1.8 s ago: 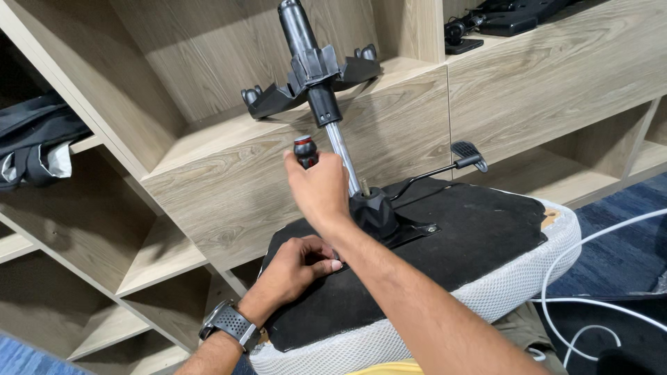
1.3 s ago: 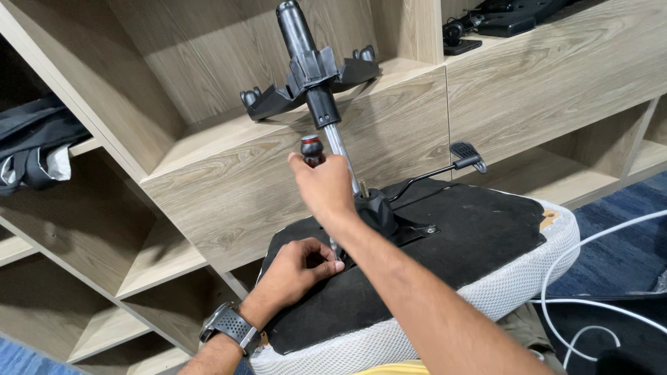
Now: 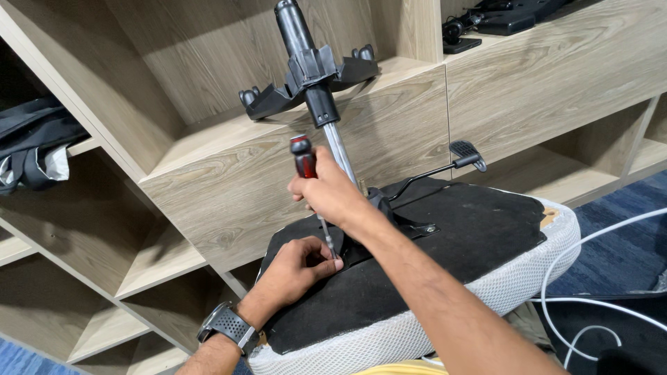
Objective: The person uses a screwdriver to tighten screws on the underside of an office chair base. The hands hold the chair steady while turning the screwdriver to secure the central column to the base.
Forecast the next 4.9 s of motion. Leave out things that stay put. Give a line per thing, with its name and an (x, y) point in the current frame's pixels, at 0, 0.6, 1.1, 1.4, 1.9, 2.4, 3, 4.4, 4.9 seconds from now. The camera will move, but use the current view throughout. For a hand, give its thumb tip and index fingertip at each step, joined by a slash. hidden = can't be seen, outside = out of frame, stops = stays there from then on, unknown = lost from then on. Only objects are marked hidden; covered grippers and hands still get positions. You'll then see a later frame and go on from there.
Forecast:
red and black screwdriver: (311, 182) (315, 184) (317, 184) (320, 195) (326, 198) (305, 198) (304, 201) (304, 201) (313, 198)
right hand: (292, 183)/(300, 165) (299, 200)/(300, 174) (290, 203)/(298, 177) (285, 165)/(298, 167) (293, 152)/(315, 166) (258, 174)/(283, 184) (253, 179)/(283, 184) (262, 180)/(281, 186) (270, 169)/(289, 179)

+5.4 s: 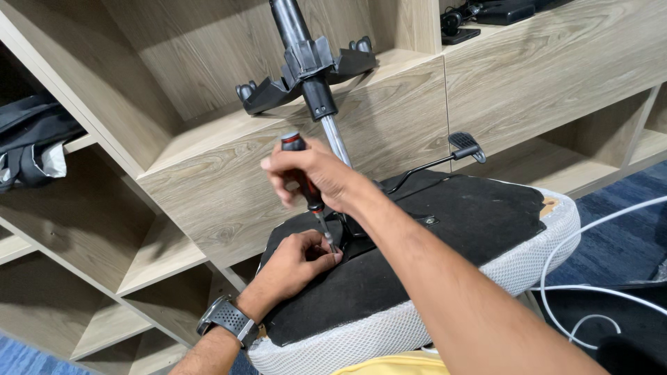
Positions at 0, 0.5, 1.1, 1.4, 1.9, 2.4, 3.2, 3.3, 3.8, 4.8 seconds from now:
red and black screwdriver: (310, 190) (309, 193) (313, 193) (306, 183) (306, 182) (319, 156) (300, 187) (303, 186) (310, 190) (312, 189)
left hand: (339, 258)/(325, 260) (339, 259)/(327, 260) (338, 260)/(326, 261) (339, 260)/(327, 260) (338, 259)/(327, 261) (343, 254)/(331, 246) (338, 250)/(331, 250) (338, 250)/(330, 250) stops
right hand: (271, 163)/(284, 170) (268, 163)/(287, 171) (257, 157)/(285, 163) (267, 157)/(286, 163) (262, 152)/(283, 165) (296, 147)/(309, 157) (328, 136)/(326, 164) (297, 139)/(317, 142) (278, 158)/(283, 149) (272, 149)/(291, 161)

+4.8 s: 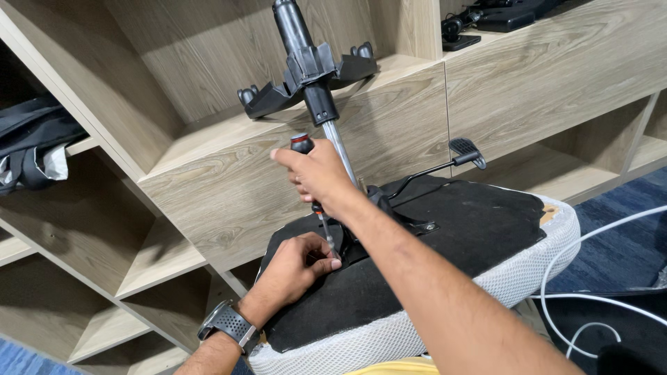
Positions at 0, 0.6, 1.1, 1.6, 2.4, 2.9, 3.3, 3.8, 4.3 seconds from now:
red and black screwdriver: (314, 195) (301, 199) (306, 190) (314, 193) (307, 196) (317, 196) stops
right hand: (274, 154)/(293, 166) (255, 177)/(276, 188) (287, 184)/(292, 164) (265, 166)/(291, 169) (263, 164)/(286, 176) (268, 164)/(296, 177) (281, 155)/(302, 169) stops

